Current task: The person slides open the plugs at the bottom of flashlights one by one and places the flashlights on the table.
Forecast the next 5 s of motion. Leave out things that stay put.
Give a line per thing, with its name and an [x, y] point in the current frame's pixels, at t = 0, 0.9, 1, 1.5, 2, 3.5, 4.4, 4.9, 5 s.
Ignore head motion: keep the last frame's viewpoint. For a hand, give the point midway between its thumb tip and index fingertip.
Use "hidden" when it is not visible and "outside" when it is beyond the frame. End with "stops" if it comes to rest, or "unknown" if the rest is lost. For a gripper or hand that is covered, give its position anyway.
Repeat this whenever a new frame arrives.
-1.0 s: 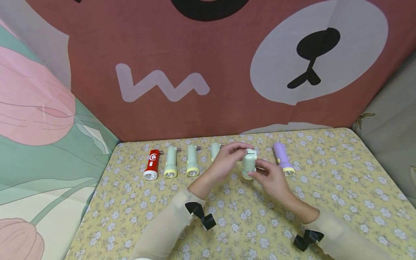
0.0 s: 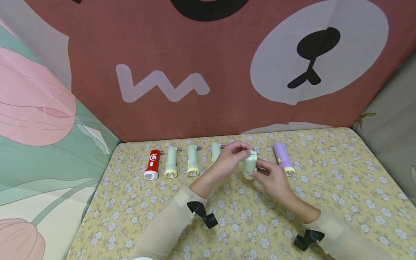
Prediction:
mint green flashlight: [250, 164] [249, 165] [249, 165] [250, 165] [249, 164] [248, 161] [245, 154] [246, 152] [247, 151]
left hand: [254, 151] [256, 154] [255, 154] [255, 153] [255, 148] [250, 149] [244, 137] stops

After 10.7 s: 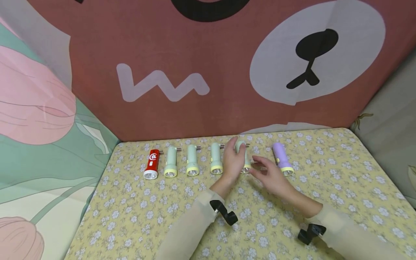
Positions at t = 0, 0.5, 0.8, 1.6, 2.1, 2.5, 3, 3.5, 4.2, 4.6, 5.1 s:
purple flashlight: [283, 159] [283, 159] [283, 159] [283, 158] [282, 159] [282, 159] [282, 159] [282, 158] [283, 156] [283, 153] [278, 152]
left hand: [242, 140] [258, 135] [266, 136] [275, 144] [278, 148] [282, 151] [282, 151] [282, 151] [282, 148] [281, 145] [276, 142]
right hand: [253, 164] [269, 163] [280, 163] [288, 164] [287, 164] [285, 163] [285, 163] [285, 164] [286, 162] [286, 160] [281, 159]

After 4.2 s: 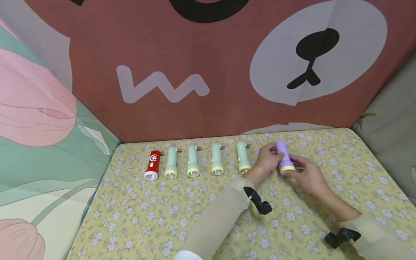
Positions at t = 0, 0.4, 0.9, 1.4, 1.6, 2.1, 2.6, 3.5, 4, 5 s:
purple flashlight: [284, 157] [284, 154] [279, 153] [267, 153] [262, 154] [253, 154] [250, 155] [249, 156] [250, 159] [251, 161]
left hand: [284, 149] [282, 146] [277, 142] [264, 144] [259, 144] [250, 139] [247, 141] [249, 143] [252, 148] [252, 149]
right hand: [287, 163] [287, 160] [282, 160] [271, 162] [266, 163] [258, 163] [254, 165] [254, 161] [253, 163] [252, 165]

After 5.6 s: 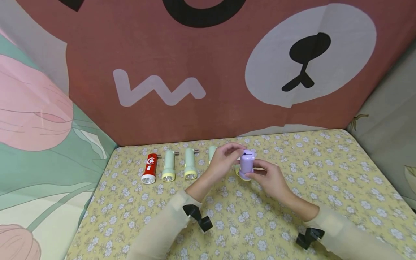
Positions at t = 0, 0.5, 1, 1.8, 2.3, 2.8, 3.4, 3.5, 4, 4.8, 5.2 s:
purple flashlight: [247, 164] [249, 164] [247, 164] [249, 164] [249, 162] [250, 160] [250, 156] [250, 156] [250, 157] [247, 153] [245, 150]
left hand: [247, 150] [249, 151] [248, 152] [251, 153] [251, 152] [253, 149] [252, 145] [251, 145] [248, 145] [243, 138] [240, 134]
right hand: [248, 168] [250, 167] [249, 167] [250, 167] [250, 165] [252, 163] [252, 159] [252, 159] [251, 160] [253, 157] [252, 162]

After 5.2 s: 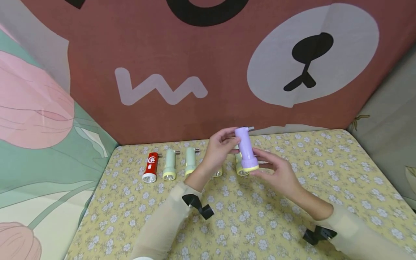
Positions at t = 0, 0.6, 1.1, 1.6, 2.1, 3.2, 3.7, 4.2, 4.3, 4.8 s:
purple flashlight: [246, 149] [247, 148] [249, 147] [255, 147] [268, 149] [276, 154] [272, 158] stops
left hand: [241, 134] [242, 134] [244, 137] [250, 137] [263, 138] [271, 144] [267, 148] stops
right hand: [254, 161] [254, 161] [256, 160] [263, 160] [275, 162] [283, 164] [279, 165] stops

